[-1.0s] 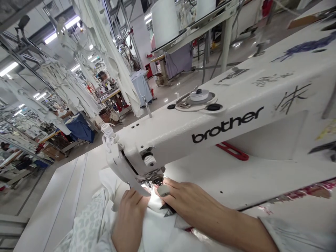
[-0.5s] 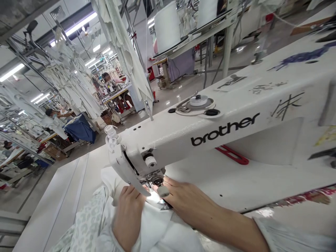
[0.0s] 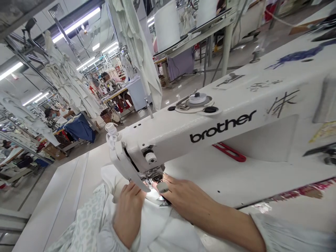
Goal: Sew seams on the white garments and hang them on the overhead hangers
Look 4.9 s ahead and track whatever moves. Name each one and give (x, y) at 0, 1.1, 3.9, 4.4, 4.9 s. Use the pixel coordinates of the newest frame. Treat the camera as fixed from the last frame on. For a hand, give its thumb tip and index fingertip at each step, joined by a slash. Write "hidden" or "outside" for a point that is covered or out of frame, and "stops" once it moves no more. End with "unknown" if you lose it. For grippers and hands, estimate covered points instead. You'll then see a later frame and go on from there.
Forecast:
white garment with leopard-print panels: (105, 216) (104, 214) outside stops
white garment with leopard-print panels: hidden hidden outside outside (88, 245)
black thread snips: (165, 202) (167, 202) hidden hidden outside
left hand: (142, 190)/(151, 193) (140, 194)/(150, 204) outside outside unknown

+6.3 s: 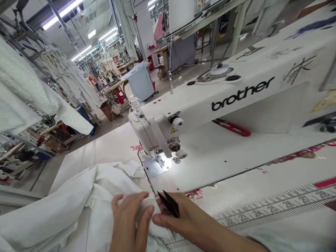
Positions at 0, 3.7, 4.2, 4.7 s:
white garment with leopard-print panels: (92, 206) (105, 189) (107, 181) (108, 177)
black thread snips: (169, 204) (185, 194) (187, 184) (179, 188)
left hand: (146, 206)/(145, 195) (145, 165)/(142, 169) (139, 172)/(142, 169) (162, 175)/(170, 176)
right hand: (150, 216)/(166, 214) (200, 186)/(185, 191) (194, 173)/(177, 171) (186, 177)/(175, 178)

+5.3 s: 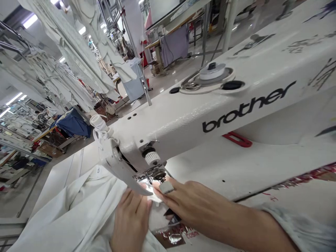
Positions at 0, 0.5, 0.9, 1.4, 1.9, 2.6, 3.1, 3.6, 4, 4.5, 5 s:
white garment with leopard-print panels: (87, 210) (81, 208) (84, 211) (86, 208) (88, 203) (87, 207) (86, 208) stops
black thread snips: (170, 213) (159, 193) (170, 211) (168, 205) (167, 204) (167, 204) (172, 210) (172, 212) (169, 207) (166, 199) (166, 199)
left hand: (148, 199)/(152, 198) (140, 183)/(142, 191) (149, 200)/(154, 196) (145, 192)/(150, 196) (145, 191)/(152, 195) (146, 192)/(151, 195) (153, 201)/(155, 193) (153, 201)/(157, 195) (151, 196)/(154, 194) (139, 183)/(146, 191) (139, 183)/(145, 192)
right hand: (177, 199)/(158, 191) (175, 185)/(160, 179) (178, 198)/(157, 187) (176, 193)/(157, 182) (178, 195)/(158, 182) (178, 195)/(158, 182) (178, 194)/(164, 197) (180, 196)/(163, 197) (177, 192)/(161, 194) (173, 186)/(165, 194) (174, 185)/(163, 191)

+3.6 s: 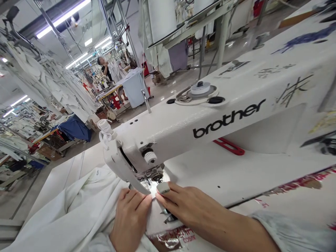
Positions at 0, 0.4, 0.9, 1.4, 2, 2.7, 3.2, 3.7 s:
white garment with leopard-print panels: (87, 209) (85, 209) (85, 207) (84, 209) (77, 217) outside outside outside
black thread snips: (170, 216) (167, 211) (165, 204) (164, 204) (166, 204) outside hidden hidden
left hand: (151, 204)/(155, 199) (149, 199)/(153, 198) (139, 186)/(145, 195) (139, 187)/(144, 196) (141, 189)/(147, 188) (86, 227)/(93, 212) outside outside
right hand: (178, 200)/(161, 201) (175, 197)/(160, 198) (171, 191)/(163, 199) (172, 190)/(161, 195) (178, 191)/(160, 193) (178, 237)/(161, 243) outside unknown

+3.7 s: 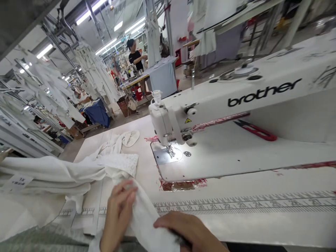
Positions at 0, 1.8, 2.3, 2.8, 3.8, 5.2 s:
white garment with leopard-print panels: (105, 181) (118, 168) (122, 169) (130, 165) (129, 155) (128, 157)
black thread snips: hidden (204, 196) (231, 214) (214, 171) (189, 167) (189, 169)

